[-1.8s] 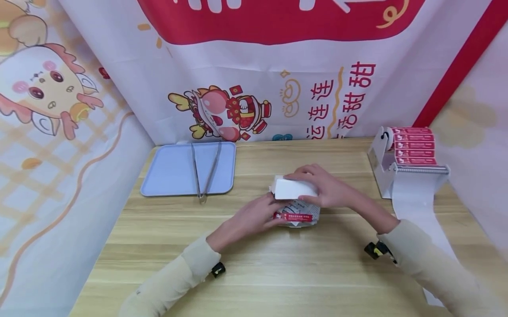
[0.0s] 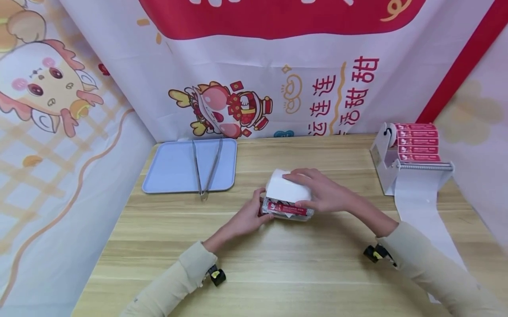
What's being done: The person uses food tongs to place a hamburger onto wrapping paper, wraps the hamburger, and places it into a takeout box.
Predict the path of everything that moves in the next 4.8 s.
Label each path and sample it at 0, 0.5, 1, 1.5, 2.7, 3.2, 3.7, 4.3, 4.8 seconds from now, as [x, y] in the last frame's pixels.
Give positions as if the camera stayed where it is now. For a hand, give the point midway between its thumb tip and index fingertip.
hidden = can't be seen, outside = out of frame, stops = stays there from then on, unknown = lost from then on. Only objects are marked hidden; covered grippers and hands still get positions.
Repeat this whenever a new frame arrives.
red and white takeout box: [288, 195] [285, 193] [288, 186] [295, 187] [281, 188] stops
left hand: [267, 202] [263, 198] [270, 181] [291, 183] [265, 187] [267, 190] [259, 200] [272, 208] [274, 207]
right hand: [286, 189] [283, 190] [288, 180] [299, 185] [271, 190] stops

